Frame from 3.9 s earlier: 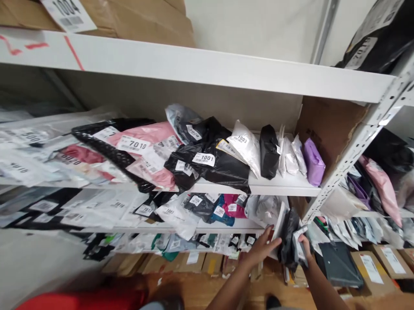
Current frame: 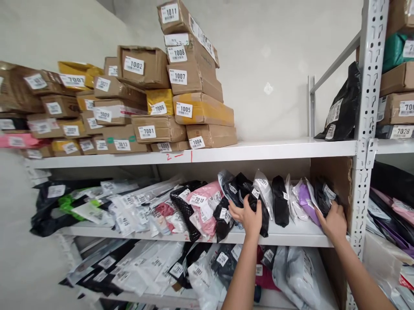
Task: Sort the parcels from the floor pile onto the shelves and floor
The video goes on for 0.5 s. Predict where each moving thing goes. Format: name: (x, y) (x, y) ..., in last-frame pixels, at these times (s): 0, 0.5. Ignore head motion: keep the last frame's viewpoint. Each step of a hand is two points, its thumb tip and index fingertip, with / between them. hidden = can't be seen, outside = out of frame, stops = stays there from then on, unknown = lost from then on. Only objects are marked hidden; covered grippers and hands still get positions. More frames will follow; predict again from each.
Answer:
left hand: (255, 201)/(247, 196) (241, 198)/(238, 202)

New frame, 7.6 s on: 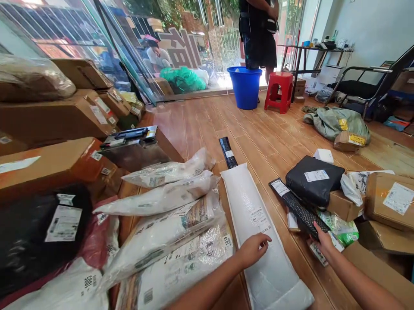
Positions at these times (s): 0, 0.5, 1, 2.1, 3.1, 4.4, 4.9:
long black bubble mailer: (298, 208) (305, 262) (244, 246) (258, 249) stops
small brown box with white label: (293, 221) (293, 221) (293, 221) (345, 213) hidden (345, 244) (345, 245)
small box with yellow tape and handwritten label: (318, 252) (318, 252) (318, 252) (318, 252) (318, 243) stops
left hand: (264, 249)/(271, 244) (278, 283)/(274, 230) (244, 254)/(242, 254) (303, 267)/(301, 243) (318, 264)/(300, 243) stops
right hand: (311, 221)/(315, 226) (320, 271)/(318, 253) (306, 237)/(303, 231) (343, 224)/(342, 213) unknown

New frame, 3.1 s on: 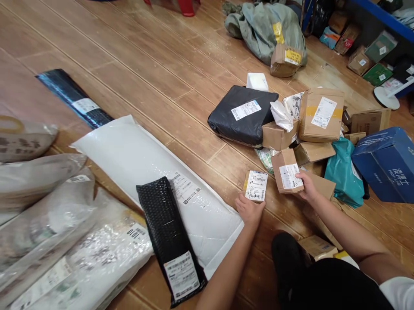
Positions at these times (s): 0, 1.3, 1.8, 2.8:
small brown box with white label: hidden (276, 180) (276, 181) (262, 210)
small box with yellow tape and handwritten label: (256, 186) (254, 186) (254, 186) (237, 177)
left hand: (260, 200)/(241, 192) (260, 200)/(239, 192) (260, 200)/(239, 192) (248, 190)/(220, 185)

